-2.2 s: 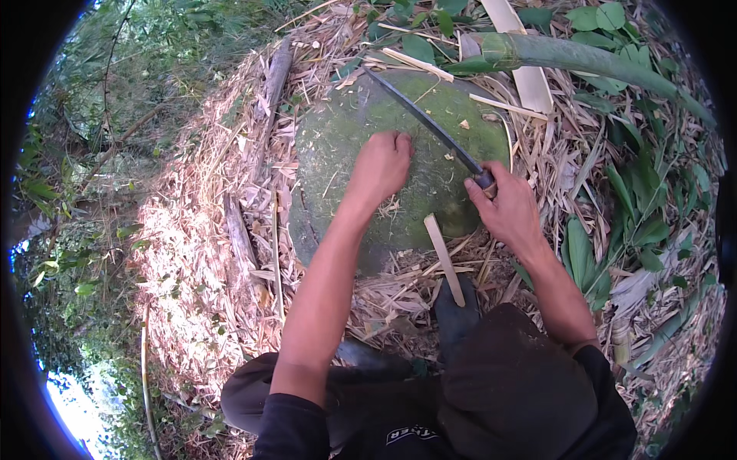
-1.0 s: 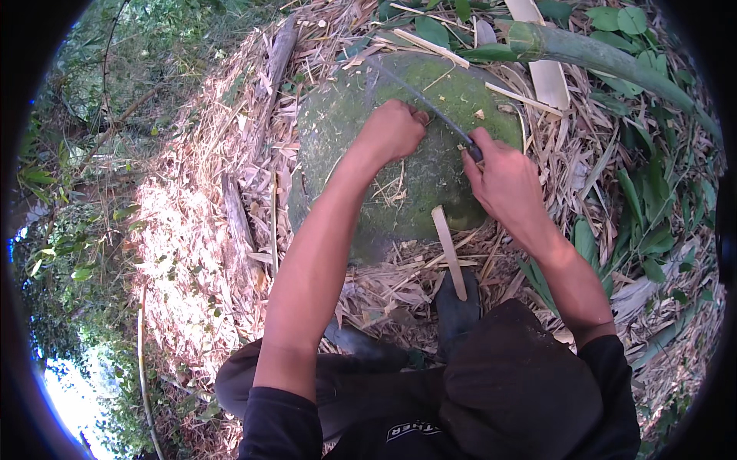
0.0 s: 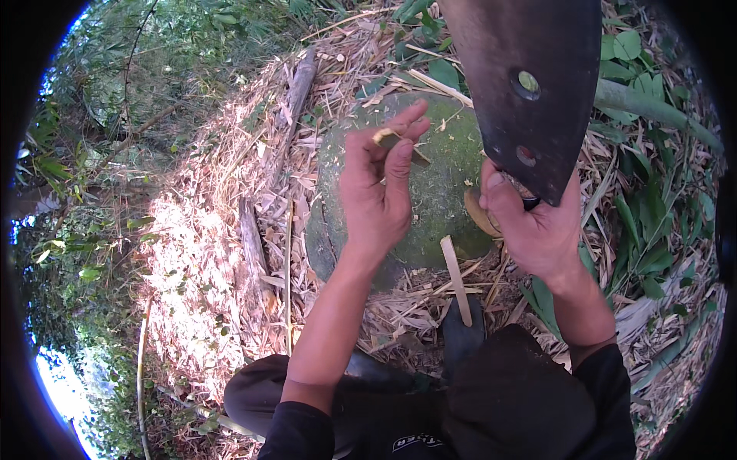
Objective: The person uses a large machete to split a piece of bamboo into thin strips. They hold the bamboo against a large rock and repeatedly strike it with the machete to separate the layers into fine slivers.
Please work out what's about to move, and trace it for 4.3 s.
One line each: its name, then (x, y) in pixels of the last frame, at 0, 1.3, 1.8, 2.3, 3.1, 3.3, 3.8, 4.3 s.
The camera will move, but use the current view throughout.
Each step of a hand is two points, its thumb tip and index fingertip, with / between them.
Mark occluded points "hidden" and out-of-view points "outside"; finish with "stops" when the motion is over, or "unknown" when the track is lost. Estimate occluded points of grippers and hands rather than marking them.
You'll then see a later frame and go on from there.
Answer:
machete with holes in the blade: (530, 109) (425, 107) (427, 107) (432, 108) (449, 103) (448, 108) (450, 121) (523, 160)
thin bamboo strip with green back: (397, 144) (423, 154) (427, 153) (430, 152) (445, 145) (447, 146) (445, 160) (446, 231)
left hand: (408, 144)/(401, 130) (433, 158)/(425, 142) (436, 157)/(430, 142) (440, 153)/(433, 137) (440, 159)/(440, 141) (440, 160)/(439, 142) (441, 173)/(437, 148) (429, 213)/(409, 236)
right hand: (490, 171)/(510, 160) (454, 176)/(458, 154) (458, 174)/(462, 150) (459, 176)/(467, 154) (476, 164)/(489, 164) (475, 172)/(491, 170) (482, 182)/(493, 176) (497, 252)/(498, 228)

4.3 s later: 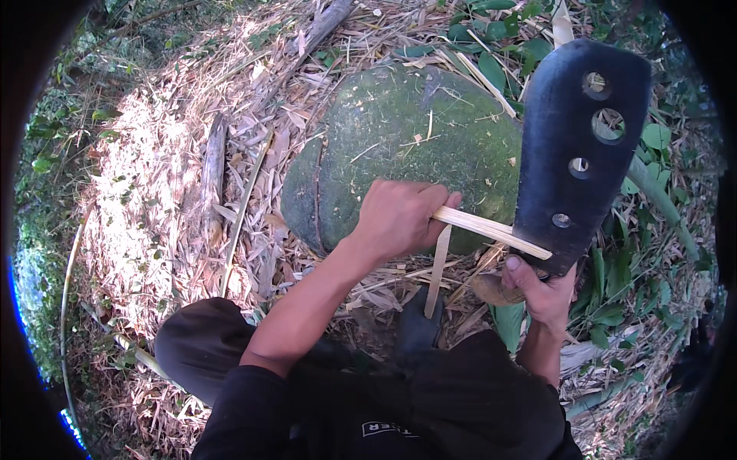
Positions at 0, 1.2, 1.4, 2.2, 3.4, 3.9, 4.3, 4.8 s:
machete with holes in the blade: (570, 190) (523, 190) (519, 189) (462, 175) (441, 129) stops
thin bamboo strip with green back: (466, 222) (457, 230) (456, 229) (455, 233) (266, 116) (494, 144) (493, 113) (511, 116)
thin pale bamboo strip: hidden hidden hidden hidden (204, 121) (280, 173) (298, 154) (371, 153)
left hand: (455, 198)/(425, 212) (436, 199)/(416, 216) (434, 194)/(415, 211) (435, 213)/(425, 213) (253, 124)/(285, 123) (311, 142)/(335, 142) (330, 166)/(344, 159) (377, 168)/(373, 153)
right hand: (511, 261)/(519, 238) (481, 255)/(488, 241) (481, 249)/(489, 233) (461, 244)/(465, 230) (477, 185)/(504, 128) (551, 94)/(514, 94) (497, 70)/(470, 87) (524, 81)/(494, 81)

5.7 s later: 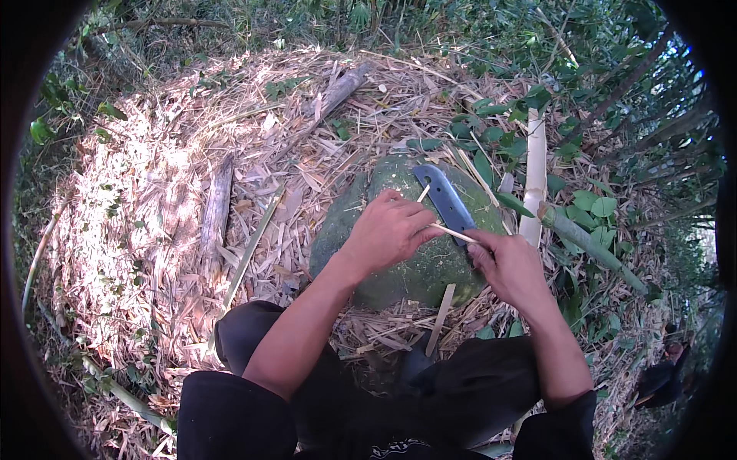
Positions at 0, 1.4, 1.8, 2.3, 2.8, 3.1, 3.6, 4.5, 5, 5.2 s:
thin bamboo strip with green back: (447, 231) (433, 230) (432, 227) (419, 224) (418, 225) (422, 206) (396, 193) (402, 226) (394, 213) (392, 212)
left hand: (437, 232)/(431, 219) (393, 174)/(404, 173) (381, 166)/(401, 167) (375, 173)/(399, 188) (385, 175)/(402, 190) (386, 171)/(398, 178) (355, 153)/(367, 138) (353, 162)/(349, 166) (353, 166)/(358, 158) (357, 170)/(357, 158)
right hand: (476, 247)/(471, 234) (461, 251)/(440, 272) (455, 263)/(442, 272) (446, 265)/(439, 275) (439, 262)/(437, 267) (451, 236)/(449, 240) (443, 234)/(429, 250) (439, 261)/(425, 285) (436, 265)/(424, 288) (433, 269)/(424, 290)

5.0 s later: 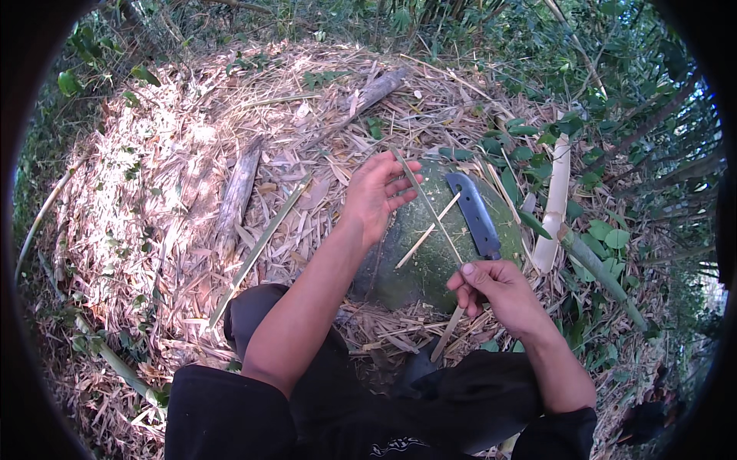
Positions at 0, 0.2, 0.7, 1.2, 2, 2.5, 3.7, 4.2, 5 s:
thin bamboo strip with green back: (432, 213) (430, 211) (418, 220) (413, 231) (440, 252) (437, 256) (415, 333) stops
left hand: (397, 162)/(400, 156) (400, 166)/(400, 155) (401, 166)/(401, 154) (403, 167)/(405, 162) (432, 201)/(432, 194) (436, 209)/(437, 202) (449, 269)/(457, 257) (452, 252)/(457, 245) (451, 258)/(453, 242)
right hand: (467, 267)/(451, 288) (463, 270)/(450, 291) (451, 284)/(445, 296) (447, 289)/(442, 295) (447, 291)/(445, 298) (442, 299)/(440, 307) (413, 359)/(409, 257) (412, 356)/(410, 252) (410, 355)/(402, 254)

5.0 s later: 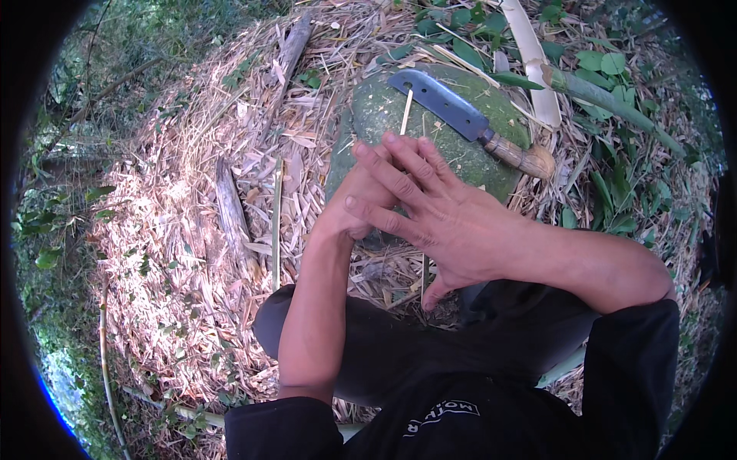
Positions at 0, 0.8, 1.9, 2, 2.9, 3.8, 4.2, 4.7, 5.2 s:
machete with holes in the blade: (466, 120) (466, 120) (466, 120) (466, 120) (458, 119) (473, 116) (491, 109) (491, 108) (443, 195)
thin bamboo strip with green back: (425, 270) (419, 271) (390, 186) (392, 187) (376, 226) (363, 218) (366, 212) (405, 210) (432, 159)
left hand: (422, 168)/(421, 148) (418, 166)/(420, 151) (394, 138)/(420, 148) (396, 141)/(421, 146) (380, 212)/(384, 202) (367, 213)/(371, 204) (367, 215)/(375, 207) (403, 224)/(410, 209) (426, 227)/(434, 219)
right hand: (434, 296)/(349, 202) (429, 294)/(348, 203) (428, 154)/(432, 134) (432, 153)/(435, 134) (497, 168)/(502, 132) (502, 162)/(510, 137) (512, 158)/(524, 135) (510, 150)/(522, 134) (495, 212)/(504, 192)

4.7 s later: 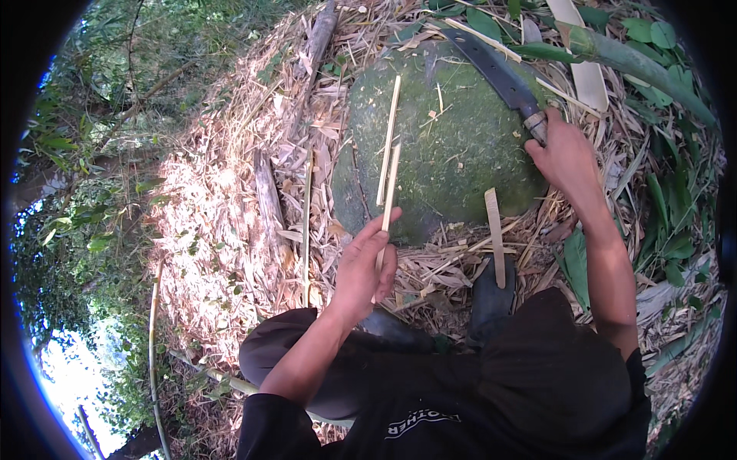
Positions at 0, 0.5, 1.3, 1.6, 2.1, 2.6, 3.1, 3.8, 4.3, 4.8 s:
machete with holes in the blade: (510, 89) (440, 199) (420, 243) (419, 274) (424, 256) (455, 198) (433, 219) (427, 240) (432, 224) (424, 272)
thin bamboo strip with green back: (387, 219) (412, 161) (400, 180) (420, 176) (425, 174) (416, 236) (442, 184) (437, 196) (433, 185) (432, 202)
left hand: (380, 235)/(397, 216) (396, 243)/(414, 232) (407, 253)/(401, 211) (413, 253)/(407, 209) (416, 268)/(414, 219) (407, 265)/(429, 256) (415, 273)/(432, 274) (412, 278)/(430, 271) (413, 269)/(417, 284) (415, 281)/(429, 270)
right hand: (534, 143)/(551, 121) (499, 226)/(513, 201) (480, 237)/(491, 220) (485, 235)/(488, 227) (502, 209)/(504, 203) (506, 202)/(531, 192) (482, 224)/(505, 215) (482, 229)/(502, 223) (479, 227)/(506, 217) (473, 245)/(496, 229)

